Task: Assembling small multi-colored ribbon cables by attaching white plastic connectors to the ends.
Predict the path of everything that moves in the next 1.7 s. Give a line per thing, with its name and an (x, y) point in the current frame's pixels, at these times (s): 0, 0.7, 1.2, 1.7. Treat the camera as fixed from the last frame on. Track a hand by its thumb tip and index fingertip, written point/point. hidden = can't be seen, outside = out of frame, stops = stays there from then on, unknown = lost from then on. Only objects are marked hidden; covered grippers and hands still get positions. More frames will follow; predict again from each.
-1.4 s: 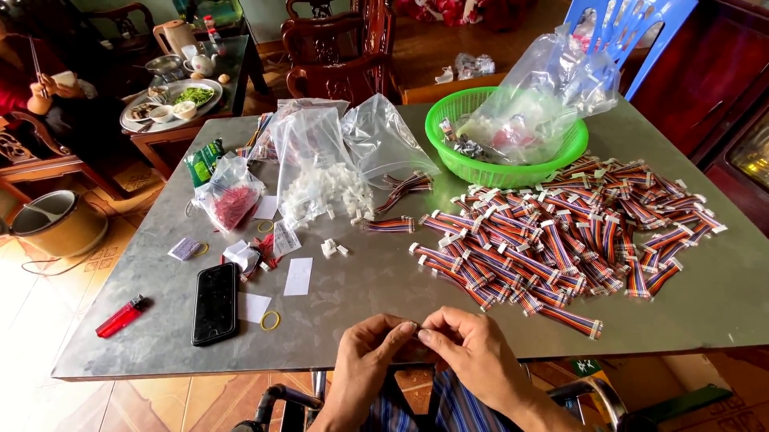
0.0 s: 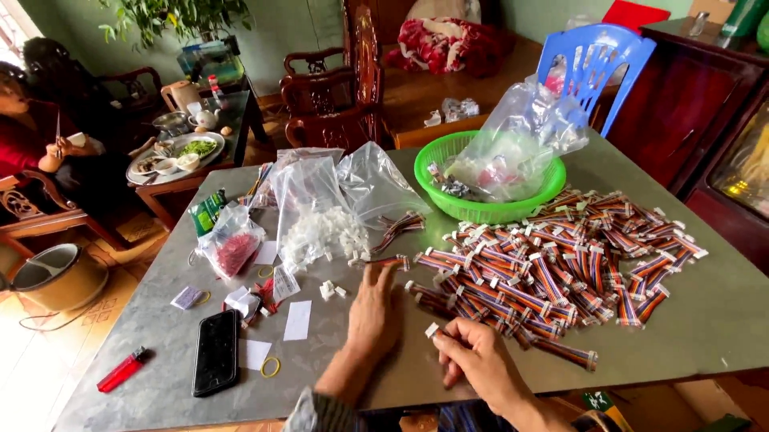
ribbon cable with white connector: (442, 337) (436, 343) (409, 364) (409, 371)
multi-colored ribbon cable: (379, 262) (374, 300) (366, 300) (366, 300)
left hand: (404, 290)/(404, 268) (377, 324)/(383, 315) (403, 353)/(412, 369) (401, 355)/(403, 375)
right hand: (434, 337)/(442, 355) (431, 347)/(435, 357) (413, 371)/(421, 379) (411, 370)/(420, 389)

